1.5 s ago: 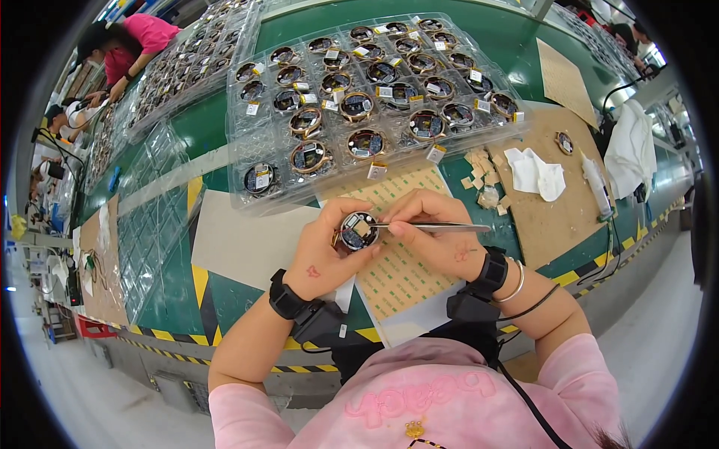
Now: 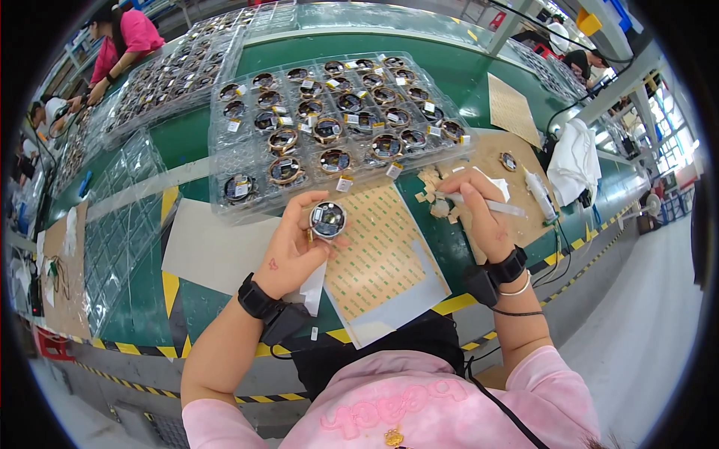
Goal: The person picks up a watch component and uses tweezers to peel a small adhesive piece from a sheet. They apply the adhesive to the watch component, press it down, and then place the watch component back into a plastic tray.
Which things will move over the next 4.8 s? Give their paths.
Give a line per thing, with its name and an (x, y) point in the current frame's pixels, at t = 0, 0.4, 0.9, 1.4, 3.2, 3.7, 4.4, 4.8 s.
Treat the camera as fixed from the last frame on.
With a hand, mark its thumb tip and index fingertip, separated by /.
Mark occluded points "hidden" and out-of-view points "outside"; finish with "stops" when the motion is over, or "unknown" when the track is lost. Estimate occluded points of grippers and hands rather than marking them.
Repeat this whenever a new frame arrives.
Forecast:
round silver watch case with battery: (327, 219) (326, 203) (333, 217) (337, 229) (335, 234) stops
metal tweezers: (483, 202) (356, 260) (359, 261) (382, 226) (386, 224) (381, 224) (371, 229) (369, 230)
left hand: (333, 247)/(325, 197) (314, 255)/(311, 177) (329, 261)/(330, 189) (340, 252)/(343, 203) (331, 239)/(334, 221) (327, 235)/(330, 217) (326, 239)/(332, 216) (326, 242)/(331, 216)
right hand: (454, 192)/(450, 187) (345, 237)/(328, 228) (342, 246)/(326, 237) (353, 233)/(345, 222) (350, 232)/(352, 219) (348, 232)/(350, 218) (347, 233)/(346, 222) (347, 233)/(345, 222)

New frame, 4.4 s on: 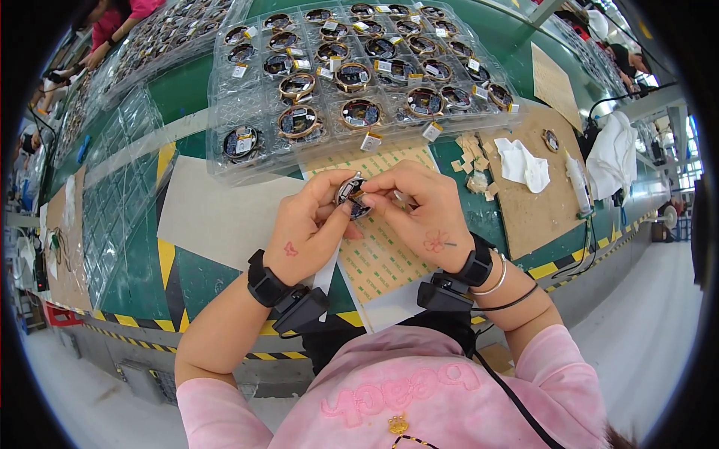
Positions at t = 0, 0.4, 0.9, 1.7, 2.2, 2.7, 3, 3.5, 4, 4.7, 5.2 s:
metal tweezers: (401, 200) (398, 200) (393, 202) (402, 185) (411, 190) (412, 188) (410, 186) (409, 186) (405, 187) (413, 182) (398, 198)

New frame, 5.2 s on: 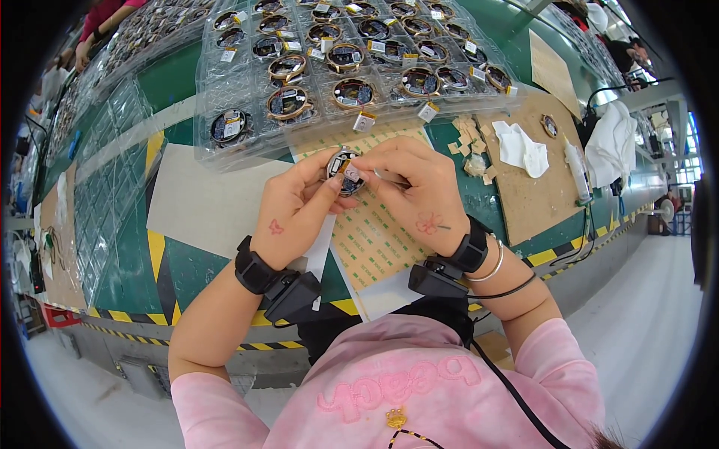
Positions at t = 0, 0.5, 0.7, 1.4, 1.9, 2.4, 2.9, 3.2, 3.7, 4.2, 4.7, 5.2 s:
round silver watch case with battery: (345, 172) (344, 169) (360, 179) (358, 179) (357, 191) (359, 200) (360, 197) (359, 193) (362, 194) (362, 190) (357, 197) (340, 194)
metal tweezers: (392, 178) (397, 182) (399, 184) (401, 169) (393, 176) (393, 181) (392, 179) (391, 174) (392, 171) (395, 165) (388, 174) (376, 176)
left hand: (337, 181)/(344, 152) (332, 179)/(340, 147) (350, 184)/(359, 155) (360, 206)/(362, 148) (362, 219)/(371, 156) (361, 226)/(375, 166) (364, 224)/(377, 168) (365, 220)/(375, 162) (369, 223)/(378, 162) (368, 220)/(378, 158) (363, 224)/(372, 168) (353, 219)/(356, 162)
right hand: (371, 175)/(362, 161) (371, 172)/(353, 159) (380, 179)/(372, 168) (366, 189)/(374, 176) (361, 201)/(366, 184) (365, 208)/(364, 189) (363, 207)/(363, 188) (361, 199)/(361, 184) (365, 193)/(358, 179) (365, 182)/(361, 175) (362, 192)/(359, 183) (355, 199)/(348, 176)

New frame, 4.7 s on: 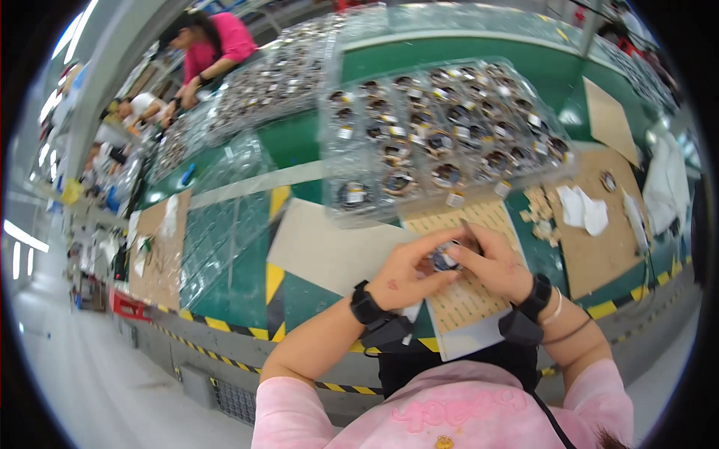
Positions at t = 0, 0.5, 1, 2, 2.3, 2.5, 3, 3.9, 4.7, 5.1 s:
round silver watch case with battery: (446, 256) (433, 253) (433, 254) (430, 252) (430, 250) (432, 248) (433, 252) (422, 232) (419, 226) (419, 224)
metal tweezers: (471, 238) (461, 239) (455, 240) (457, 235) (452, 232) (456, 231) (450, 228) (456, 272) (440, 268) (441, 263)
left hand: (450, 278)/(459, 233) (442, 273)/(446, 229) (440, 275)/(443, 233) (441, 272)/(442, 230) (440, 273)/(444, 234) (441, 267)/(443, 227) (441, 273)/(448, 231) (426, 230)/(432, 216) stops
right hand: (450, 252)/(448, 245) (445, 257)/(440, 239) (438, 258)/(439, 241) (445, 256)/(439, 249) (438, 257)/(439, 247) (439, 252)/(436, 244) (434, 250)/(436, 243) (438, 299)/(439, 284) (420, 288)/(423, 282) (420, 285)/(423, 280)

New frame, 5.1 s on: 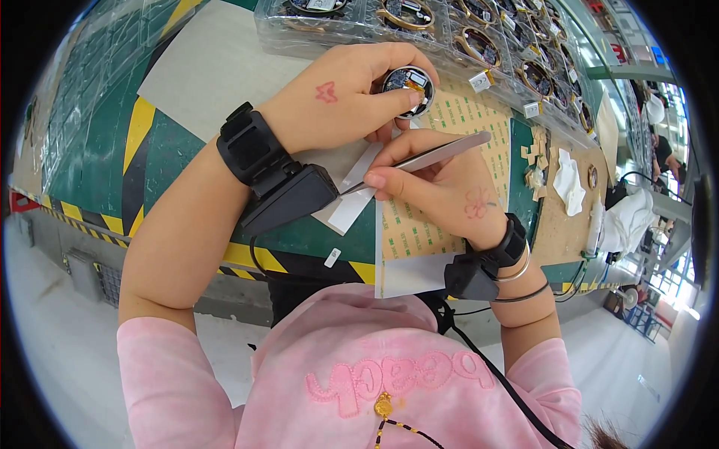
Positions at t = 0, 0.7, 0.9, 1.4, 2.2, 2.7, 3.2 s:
round silver watch case with battery: (407, 92) (405, 107) (409, 115) (416, 123) (408, 124) (407, 124) hidden
metal tweezers: (418, 163) (520, 145) (522, 147) (517, 154) (514, 158) (516, 159) (507, 168)
left hand: (416, 100)/(431, 88) (433, 118)/(444, 92) (441, 119)/(455, 93) (433, 109)/(453, 91) (426, 98)/(450, 86) (427, 97)/(453, 84) unknown
right hand: (375, 183)/(379, 175) (517, 133)/(512, 117) (519, 142)/(515, 121) (512, 148)/(509, 125) (505, 158)/(509, 134) (495, 150)/(508, 137) (467, 156)/(498, 140)

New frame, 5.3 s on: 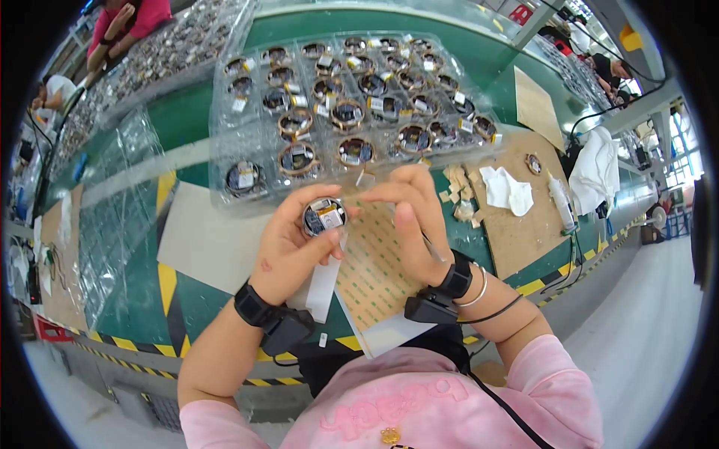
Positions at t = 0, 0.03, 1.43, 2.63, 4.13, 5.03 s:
round silver watch case with battery: (325, 217) (322, 213) (237, 136) stops
metal tweezers: (413, 227) (406, 224) hidden (391, 177) (412, 240) (414, 221)
round silver watch case with battery: (240, 85) (240, 85) (240, 85) (331, 202) (344, 240) (346, 245)
left hand: (333, 229)/(331, 186) (334, 231)/(331, 184) (344, 221)/(335, 184) (329, 208)/(323, 183) (355, 258)/(356, 214) (358, 265)/(362, 216)
right hand: (397, 202)/(381, 189) (399, 206)/(386, 186) (253, 94)/(256, 90) (350, 189)/(351, 189) (377, 247)/(376, 229) (376, 238)/(378, 232)

